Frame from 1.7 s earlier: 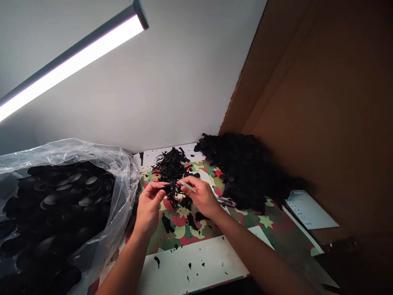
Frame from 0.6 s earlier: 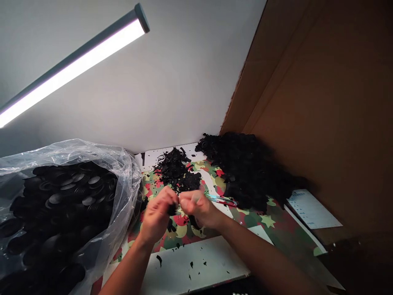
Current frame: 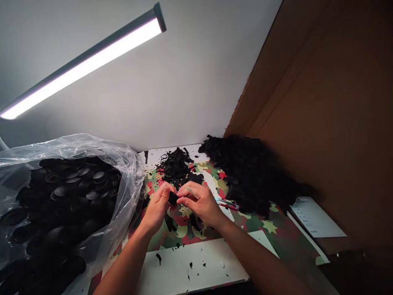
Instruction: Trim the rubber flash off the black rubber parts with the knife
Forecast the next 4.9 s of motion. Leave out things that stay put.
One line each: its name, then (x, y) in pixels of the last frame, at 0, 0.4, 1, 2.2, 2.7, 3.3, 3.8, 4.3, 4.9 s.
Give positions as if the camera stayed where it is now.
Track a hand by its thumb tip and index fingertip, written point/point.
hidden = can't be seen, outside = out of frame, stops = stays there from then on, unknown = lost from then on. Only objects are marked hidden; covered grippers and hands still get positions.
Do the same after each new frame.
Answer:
white-handled knife: (202, 187) (205, 184) (204, 179) (209, 184) (223, 168) (245, 152) (241, 151) (218, 183) (201, 206)
stack of black rubber discs: (173, 198) (178, 193) (178, 194) (175, 189) (170, 192) (93, 158) hidden hidden hidden
left hand: (169, 186)/(174, 193) (184, 198)/(178, 186) (182, 198)/(180, 189) (174, 192)/(175, 183) (166, 194)/(169, 182) (96, 160)/(96, 152) (186, 188)/(185, 179) (179, 193)/(175, 184) (179, 197)/(175, 188)
right hand: (177, 195)/(178, 197) (181, 193)/(185, 199) (186, 185)/(185, 198) (185, 190)/(185, 197) (213, 171)/(209, 183) (241, 162)/(238, 163) (223, 158)/(228, 157) (203, 172)/(185, 180) (179, 193)/(180, 199)

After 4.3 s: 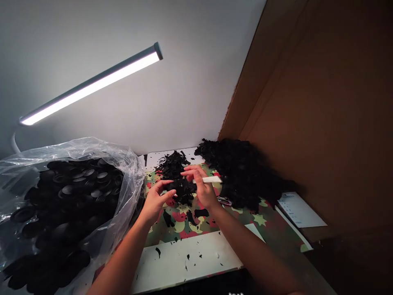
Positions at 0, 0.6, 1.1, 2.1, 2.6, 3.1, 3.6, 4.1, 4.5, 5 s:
white-handled knife: (210, 179) (196, 201) (197, 191) (197, 199) (194, 202) (209, 180) (193, 208) (202, 188) (183, 197) (183, 195)
left hand: (176, 190)/(173, 183) (176, 194)/(173, 187) (173, 193)/(170, 186) (178, 193)/(165, 186) (172, 194)/(169, 190) (177, 194)/(161, 190) (173, 193)/(167, 192) (174, 193)/(161, 189) (175, 191)/(162, 191) (180, 195)/(172, 185)
right hand: (196, 170)/(181, 179) (176, 190)/(177, 196) (185, 179)/(181, 181) (178, 190)/(177, 194) (176, 192)/(172, 192) (195, 176)/(196, 181) (175, 194)/(171, 196) (189, 182)/(188, 184) (176, 188)/(176, 190) (184, 186)/(183, 192)

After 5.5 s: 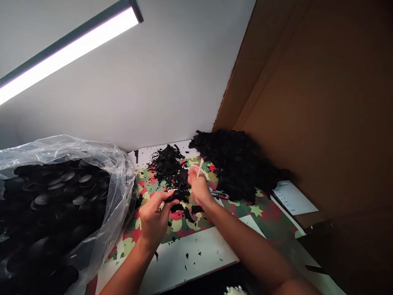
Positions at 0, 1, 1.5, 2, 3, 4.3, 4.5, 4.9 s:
white-handled knife: (200, 168) (184, 184) (185, 174) (178, 213) (213, 180) (203, 180) (199, 191) (184, 211)
stack of black rubber discs: (170, 199) (169, 197) (171, 199) (168, 197) (164, 192) (157, 187) (162, 186) (168, 190)
left hand: (174, 196)/(174, 195) (176, 194)/(171, 203) (178, 196)/(175, 205) (170, 195)/(170, 200) (168, 195)/(164, 187) (158, 190)/(153, 186) (161, 187)/(157, 181) (167, 192)/(165, 195)
right hand: (186, 171)/(186, 179) (176, 181)/(179, 187) (188, 177)/(188, 183) (175, 194)/(169, 197) (198, 170)/(180, 182) (184, 177)/(185, 182) (176, 184)/(168, 179) (166, 192)/(172, 198)

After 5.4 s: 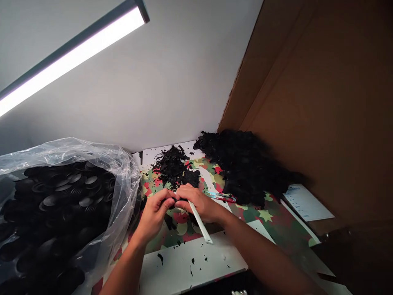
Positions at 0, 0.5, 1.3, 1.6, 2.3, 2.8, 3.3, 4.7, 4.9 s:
white-handled knife: (200, 221) (191, 238) (186, 211) (196, 199) (187, 227) (203, 175) (214, 195) (212, 206) (212, 206)
left hand: (176, 197)/(172, 209) (163, 181)/(169, 194) (170, 190)/(169, 185) (179, 198)/(173, 187) (178, 199)/(175, 197) (180, 204)/(175, 199) (179, 200)/(174, 196) (174, 196)/(172, 200) (175, 197)/(172, 201)
right hand: (172, 203)/(180, 209) (174, 209)/(177, 218) (174, 197)/(178, 202) (177, 194)/(180, 203) (177, 199)/(170, 196) (191, 173)/(192, 182) (187, 184)/(181, 193) (182, 201)/(183, 205) (182, 202)/(183, 205)

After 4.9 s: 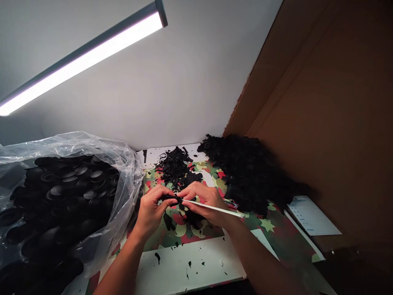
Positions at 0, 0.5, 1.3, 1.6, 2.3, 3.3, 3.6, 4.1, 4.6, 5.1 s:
white-handled knife: (213, 208) (208, 209) (209, 211) (207, 213) (211, 210) (210, 215) (202, 223) (215, 196) (215, 186) (226, 185)
stack of black rubber discs: (175, 199) (175, 199) (174, 198) (174, 198) (174, 198) (174, 199) (174, 198) (170, 193) (155, 192) hidden
left hand: (176, 196)/(173, 200) (179, 199)/(176, 200) (178, 198)/(174, 200) (179, 197)/(174, 199) (176, 196)/(173, 198) (177, 196)/(173, 200) (177, 197)/(173, 199) (175, 197)/(171, 185) (154, 192)/(163, 186) (155, 184)/(159, 176)
right hand: (183, 202)/(185, 205) (187, 187)/(184, 192) (181, 201)/(181, 208) (179, 201)/(179, 207) (182, 199)/(184, 206) (181, 202)/(180, 207) (181, 197)/(178, 203) (189, 183)/(191, 191) (192, 183)/(187, 189) (204, 172)/(197, 174)

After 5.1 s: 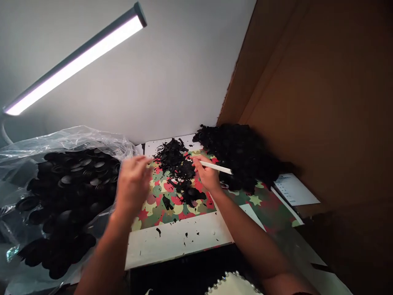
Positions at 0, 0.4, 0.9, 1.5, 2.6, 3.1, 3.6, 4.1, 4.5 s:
white-handled knife: (215, 167) (212, 168) (180, 187) (178, 187) (189, 173) (200, 163) (190, 168) (195, 163) (191, 174)
stack of black rubber discs: hidden (182, 185) (171, 178) (173, 182) (168, 179) (168, 180) (168, 176) stops
left hand: (151, 170)/(154, 163) (186, 188)/(185, 182) (174, 183)/(175, 174) (173, 183)/(176, 178) (171, 181)/(171, 180) (174, 181)/(172, 181) (173, 179)/(172, 173) (171, 179)/(170, 173) (166, 176)/(165, 171)
right hand: (195, 157)/(189, 160) (192, 159)/(191, 161) (175, 175)/(173, 173) (181, 176)/(177, 179) (174, 172)/(172, 174) (189, 157)/(191, 170) (171, 175)/(174, 179) (174, 170)/(177, 181) (169, 179)/(169, 174)

